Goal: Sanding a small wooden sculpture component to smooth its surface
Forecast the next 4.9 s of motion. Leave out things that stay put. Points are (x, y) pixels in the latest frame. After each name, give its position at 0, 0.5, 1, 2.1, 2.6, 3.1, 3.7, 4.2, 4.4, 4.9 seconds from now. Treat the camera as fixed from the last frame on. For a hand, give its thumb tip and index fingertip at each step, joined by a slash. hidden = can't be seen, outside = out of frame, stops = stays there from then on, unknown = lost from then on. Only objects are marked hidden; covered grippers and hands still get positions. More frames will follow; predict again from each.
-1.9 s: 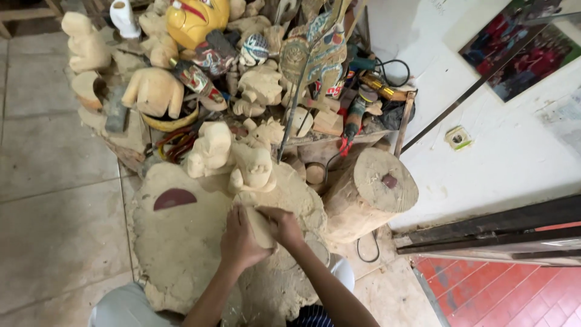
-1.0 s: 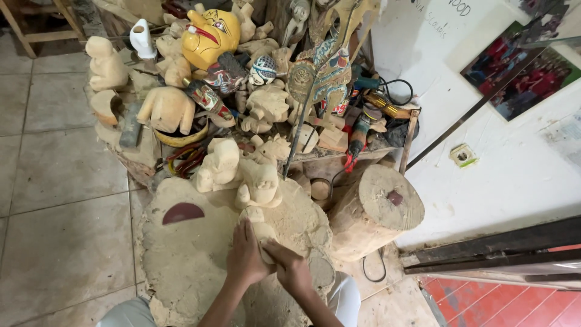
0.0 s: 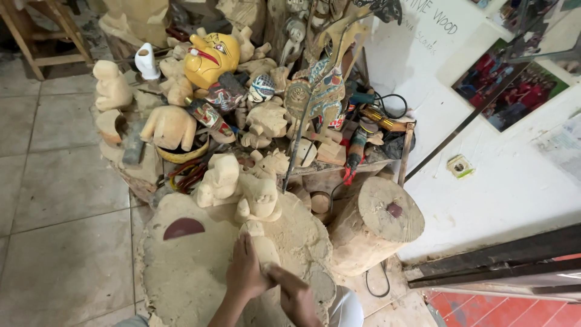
right hand: (285, 277)/(267, 268) (290, 288)/(282, 272) (287, 284)/(277, 272) (276, 251)/(267, 242) (267, 259)/(265, 248) (275, 245)/(268, 242) (275, 247)/(266, 238) (263, 247)/(260, 247) (265, 245)/(260, 244) (268, 246)/(260, 237)

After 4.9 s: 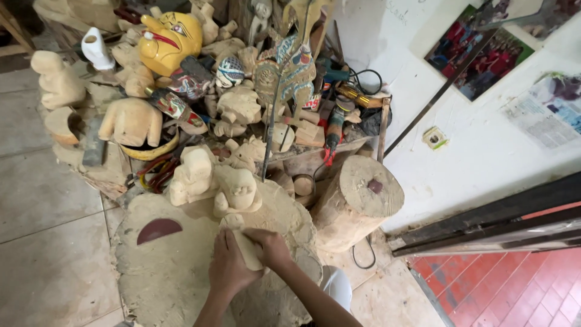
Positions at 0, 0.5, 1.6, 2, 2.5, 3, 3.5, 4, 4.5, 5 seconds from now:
right hand: (250, 238)/(242, 230) (249, 244)/(241, 236) (250, 234)/(244, 224) (244, 246)/(242, 246) (258, 249)/(254, 237) (275, 257)/(257, 252) (268, 258)/(259, 247) (267, 249)/(256, 241) (250, 251)/(244, 238) (263, 246)/(254, 236)

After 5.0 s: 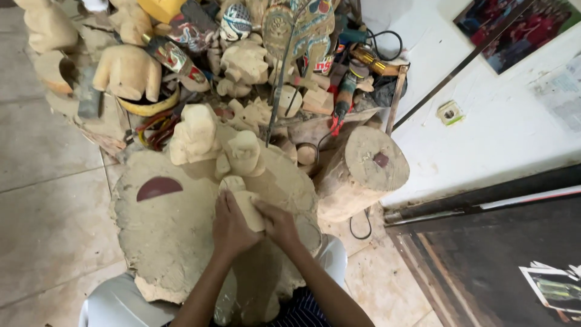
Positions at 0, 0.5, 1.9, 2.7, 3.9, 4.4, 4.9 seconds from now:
small pale carved wooden figurine: (244, 204) (246, 206) (241, 212) (244, 222) (233, 219) stops
left hand: (263, 234)/(227, 190) (267, 235)/(228, 194) (260, 237)/(217, 201) (224, 211)/(233, 209) (211, 210)/(204, 209) stops
right hand: (264, 214)/(255, 204) (260, 211)/(248, 201) (279, 206)/(279, 200) (268, 211)/(273, 200) (246, 233)/(236, 220) (244, 227)/(234, 218) (243, 225)/(236, 213)

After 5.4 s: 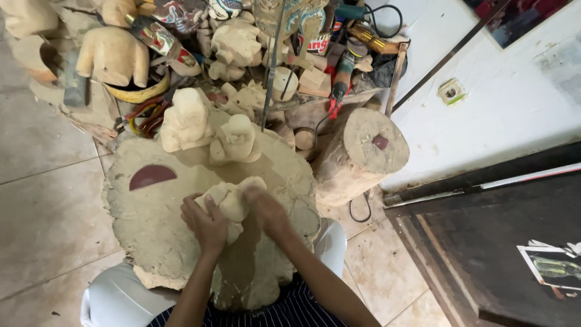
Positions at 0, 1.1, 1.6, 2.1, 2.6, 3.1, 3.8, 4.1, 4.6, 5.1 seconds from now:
small pale carved wooden figurine: (229, 202) (235, 205) (236, 203) (236, 205) (238, 205) (252, 209) (244, 199) stops
folded maroon sandpaper piece: hidden hidden hidden hidden hidden hidden (295, 206) (294, 213) (294, 220) (276, 206)
left hand: (206, 198)/(200, 196) (214, 206)/(209, 203) (217, 205)/(212, 201) (221, 206)/(215, 202) (227, 205)/(221, 200) (247, 224)/(238, 214) (245, 228)/(254, 212) (251, 240)/(263, 223) (260, 215)/(251, 185) (264, 240)/(241, 188)
right hand: (255, 207)/(247, 193) (262, 198)/(256, 184) (267, 196)/(263, 180) (259, 196)/(265, 180) (259, 202)/(258, 188) (283, 202)/(279, 189) (298, 207)/(299, 196) (296, 214)/(298, 203) (298, 222)/(299, 211) (281, 208)/(277, 195)

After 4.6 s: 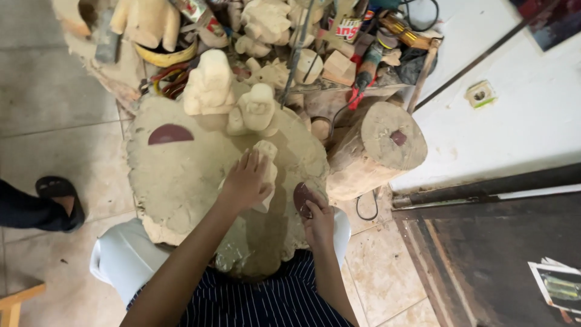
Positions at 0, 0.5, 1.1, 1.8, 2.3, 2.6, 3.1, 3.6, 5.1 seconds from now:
small pale carved wooden figurine: (258, 174) (256, 171) (252, 168) stops
folded maroon sandpaper piece: (303, 198) (287, 179) hidden hidden hidden hidden hidden hidden hidden
left hand: (271, 187)/(265, 158) (273, 210)/(255, 157) (264, 206)/(246, 152) (262, 199)/(246, 154) (260, 191)/(246, 155) (267, 196)/(246, 155) (260, 190)/(246, 157) (257, 187)/(246, 157) (270, 200)/(246, 156)
right hand: (307, 199)/(309, 190) (293, 182)/(290, 169) (263, 180)/(254, 162) (253, 180)/(254, 160) (253, 185)/(257, 167) (250, 167)/(256, 152) (250, 171)/(256, 156) (255, 181)/(259, 164) (254, 165)/(259, 153)

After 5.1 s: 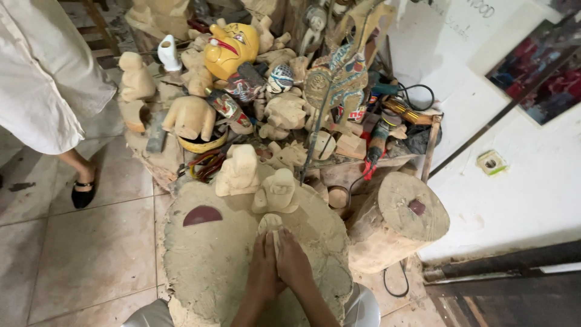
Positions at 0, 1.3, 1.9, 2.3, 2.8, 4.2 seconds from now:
left hand: (292, 277)/(269, 232) (290, 273)/(271, 233) (289, 270)/(272, 233) (284, 260)/(270, 232) (282, 260)/(270, 232) (290, 272)/(271, 233)
right hand: (276, 242)/(281, 229) (278, 243)/(279, 230) (277, 245)/(279, 231) (279, 261)/(279, 243) (283, 263)/(280, 244) (284, 255)/(282, 239)

